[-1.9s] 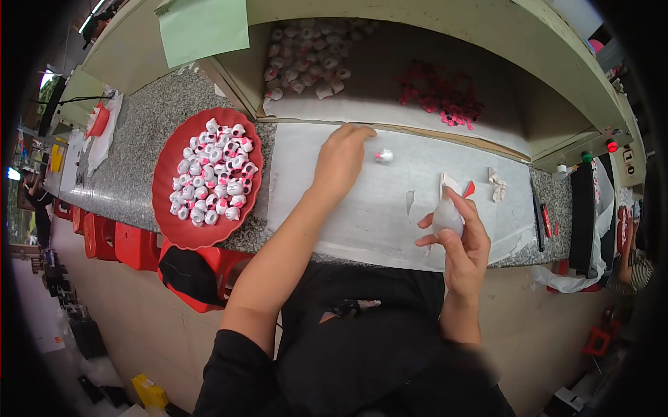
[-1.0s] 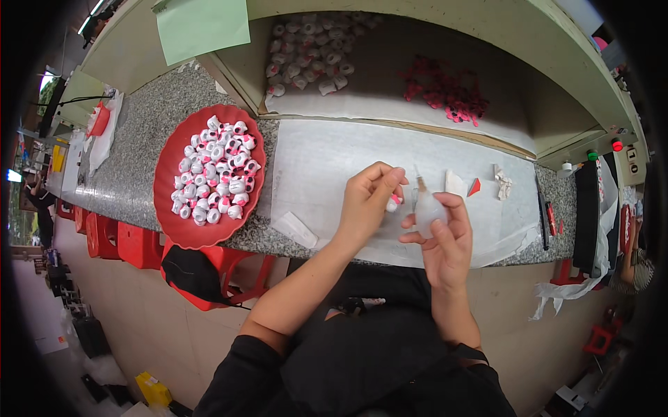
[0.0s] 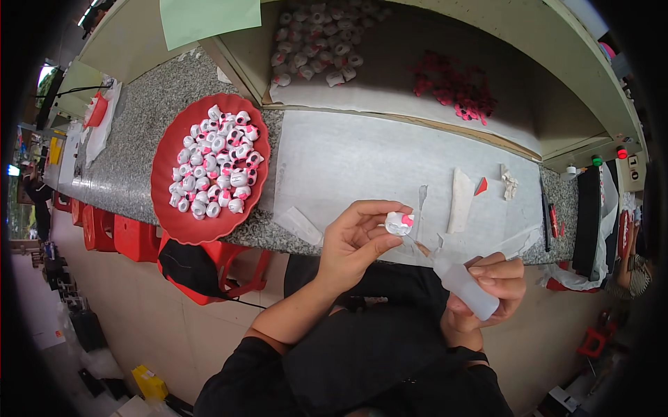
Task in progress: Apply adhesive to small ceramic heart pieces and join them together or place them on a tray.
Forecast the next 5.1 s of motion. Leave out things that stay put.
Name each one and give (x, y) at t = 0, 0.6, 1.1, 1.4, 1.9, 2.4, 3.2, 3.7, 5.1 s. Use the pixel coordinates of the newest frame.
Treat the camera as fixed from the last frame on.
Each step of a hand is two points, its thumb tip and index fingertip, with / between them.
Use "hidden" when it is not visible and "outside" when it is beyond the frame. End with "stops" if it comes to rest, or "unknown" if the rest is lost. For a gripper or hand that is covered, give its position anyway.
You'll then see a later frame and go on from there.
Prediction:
translucent glue bottle with needle tip: (467, 289) (465, 289) (460, 289) (455, 290) (468, 170) (438, 98) (458, 146) (469, 236) (445, 250)
white figurine head with pink bow: (399, 223) (401, 225) (404, 229) (402, 227) (354, 193) (359, 192) (370, 198) (387, 214) (406, 242)
tiny pink sunglasses piece: hidden hidden hidden hidden hidden hidden (428, 140) (424, 232) (409, 249)
left hand: (398, 243)/(395, 207) (397, 243)/(397, 209) (400, 247)/(403, 216) (397, 245)/(402, 215) (358, 209)/(348, 177) (363, 207)/(357, 176) (373, 214)/(367, 184) (387, 232)/(387, 200) (394, 257)/(401, 232)
right hand: (441, 305)/(482, 283) (436, 304)/(477, 284) (429, 306)/(472, 286) (430, 305)/(472, 286) (454, 181)/(465, 161) (430, 103)/(436, 93) (425, 151)/(426, 138) (432, 236)/(438, 233) (406, 254)/(407, 227)

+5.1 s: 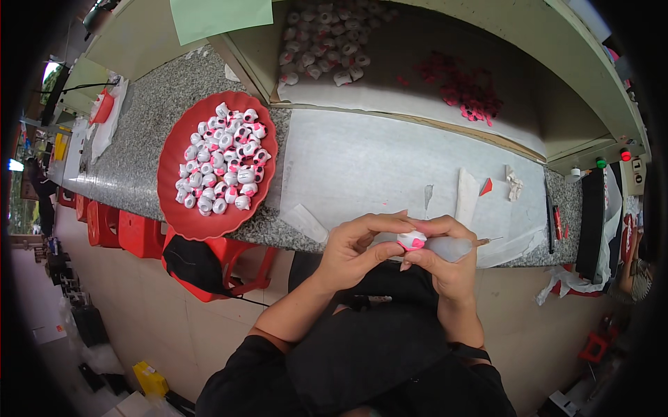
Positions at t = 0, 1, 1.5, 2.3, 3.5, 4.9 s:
translucent glue bottle with needle tip: (450, 248) (427, 238) (460, 220) (489, 256) (463, 285) (420, 73)
white figurine head with pink bow: (411, 240) (375, 230) hidden hidden hidden hidden
white figurine head with pink bow: (342, 77) (342, 77) (360, 113) (400, 212) (401, 220) (351, 192)
tiny pink sunglasses piece: (413, 247) (375, 236) hidden hidden hidden hidden
left hand: (398, 254)/(406, 230) (371, 243)/(368, 222) (340, 80)/(341, 71) (396, 228)/(398, 202) (398, 237)/(400, 204) (356, 210)/(347, 174)
right hand: (411, 252)/(412, 225) (394, 247)/(396, 210) (457, 233)/(459, 204) (478, 269)/(502, 244) (432, 289)/(476, 277) (409, 78)/(418, 67)

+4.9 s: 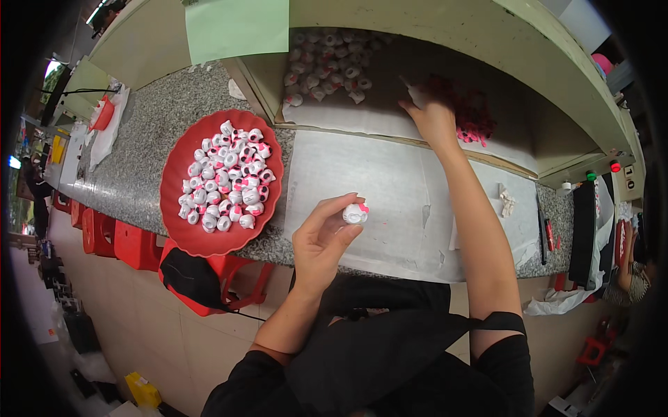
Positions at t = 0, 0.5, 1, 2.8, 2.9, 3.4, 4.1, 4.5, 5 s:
translucent glue bottle with needle tip: (417, 96) (449, 164) (452, 251) (442, 266) (423, 252) (453, 242) (493, 275) (459, 308) (458, 308)
white figurine head with pink bow: (355, 214) (362, 215) (404, 241) (404, 261) (364, 239) hidden hidden hidden hidden
white figurine head with pink bow: hidden hidden hidden hidden hidden hidden (393, 231) (396, 242) (399, 244)
tiny pink sunglasses piece: hidden (408, 161) (405, 250) (409, 266) (368, 245) hidden hidden hidden hidden
left hand: (359, 230)/(351, 196) (365, 231)/(359, 197) (396, 255)/(401, 229) (398, 274)/(399, 254) (360, 247)/(358, 222) (358, 93)/(347, 79) (392, 249)/(391, 213) (396, 260)/(390, 228) (398, 263)/(393, 228)
right hand: (407, 101)/(416, 90) (422, 167)/(422, 164) (416, 253)/(422, 247) (404, 271)/(406, 247) (391, 259)/(392, 223) (447, 256)/(447, 222) (489, 287)/(508, 254) (429, 326)/(475, 300) (426, 325)/(473, 300)

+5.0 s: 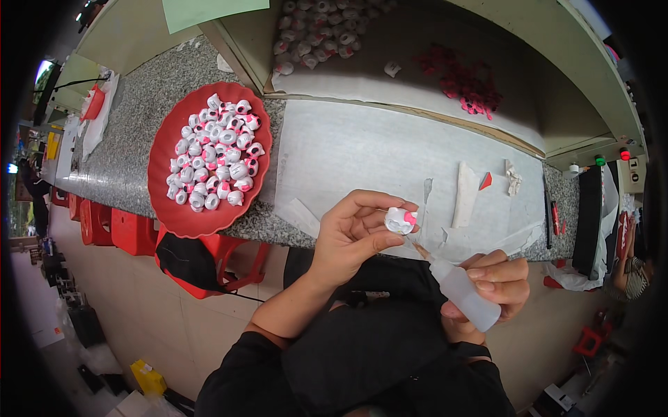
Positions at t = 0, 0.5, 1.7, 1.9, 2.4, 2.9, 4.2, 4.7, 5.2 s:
translucent glue bottle with needle tip: (467, 296) (469, 294) (481, 107) (460, 92) (480, 205) (454, 232) (444, 242) (443, 206) (472, 217)
white figurine head with pink bow: (401, 221) (403, 222) (355, 190) (352, 186) (383, 200) (397, 219) (402, 236) hidden hidden
tiny pink sunglasses piece: hidden hidden hidden hidden (429, 208) (399, 226) (405, 244) hidden hidden
left hand: (400, 242)/(394, 203) (400, 241)/(398, 205) (359, 209)/(346, 174) (357, 205)/(344, 170) (383, 218)/(381, 185) (392, 236)/(395, 210) (394, 251)/(399, 228) (280, 137)/(269, 114) (394, 72)/(399, 65)
right hand: (429, 314)/(483, 288) (434, 311)/(485, 287) (466, 112)/(470, 98) (456, 98)/(465, 92) (440, 210)/(447, 207) (411, 231)/(420, 223) (405, 247)/(410, 226) (421, 221)/(432, 165) (469, 233)/(469, 197)

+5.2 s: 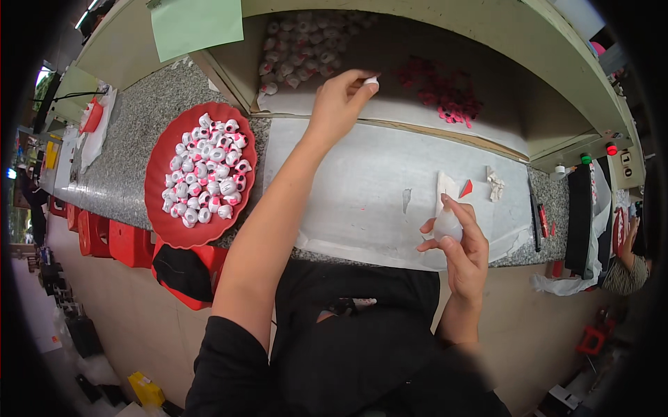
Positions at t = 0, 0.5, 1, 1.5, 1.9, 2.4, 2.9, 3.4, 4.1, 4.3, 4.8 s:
translucent glue bottle with needle tip: (448, 224) (461, 257) (429, 297) (431, 297) (429, 298) (427, 296) (463, 117) (440, 148) (434, 248) (429, 249) (426, 260)
white figurine head with pink bow: (371, 82) (359, 213) (365, 225) (367, 228) (369, 230) (369, 228) (324, 202) (331, 201) (379, 231) (379, 235) (383, 251)
tiny pink sunglasses piece: hidden hidden hidden hidden hidden hidden hidden (421, 136) (383, 238) (381, 241) (384, 257)
left hand: (370, 88)/(376, 80) (360, 230)/(360, 195) (364, 243)/(363, 208) (367, 245)/(365, 211) (368, 249)/(367, 215) (370, 246)/(370, 217) (330, 221)/(317, 188) (336, 218)/(325, 187) (373, 245)/(378, 221) (375, 250)/(377, 224) (376, 261)/(377, 243)
right hand: (445, 239)/(444, 204) (449, 269)/(478, 247) (399, 307)/(449, 289) (401, 305)/(449, 293) (397, 307)/(445, 294) (396, 306)/(443, 292) (447, 123)/(452, 107) (422, 141)/(423, 133) (392, 244)/(399, 238) (388, 246)/(402, 238) (382, 264)/(389, 241)

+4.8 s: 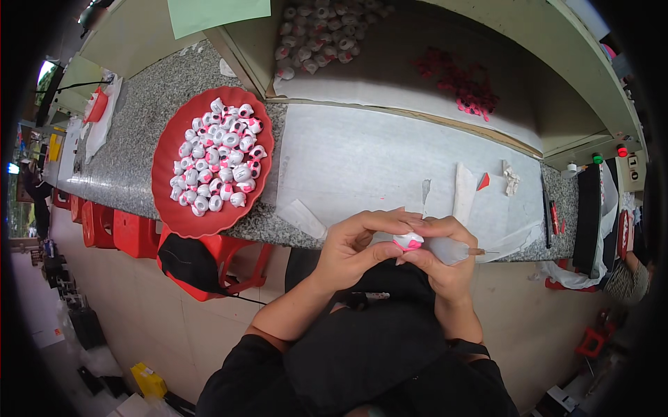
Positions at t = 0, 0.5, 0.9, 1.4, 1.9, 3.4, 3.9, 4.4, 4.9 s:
translucent glue bottle with needle tip: (449, 250) (449, 245) (451, 249) (443, 207) (449, 122) (406, 87) (397, 89) (388, 91) (380, 93)
bunch of white figurine heads: (319, 42) (319, 42) (319, 42) (319, 42) (317, 41) (368, 133) (359, 125) (359, 125) (360, 131)
left hand: (400, 251)/(401, 233) (397, 245)/(403, 221) (405, 257)/(406, 239) (265, 145)/(249, 118) (347, 24)/(331, 11) (387, 153)/(366, 113) (383, 179)/(379, 135) (354, 167)/(340, 126) (374, 161)/(363, 119)
right hand: (405, 254)/(413, 231) (410, 246)/(412, 222) (412, 256)/(415, 234) (431, 223)/(438, 181) (433, 132)/(428, 112) (394, 94)/(391, 76) (387, 17)/(391, 3) (396, 25)/(399, 18) (378, 104)/(370, 92)

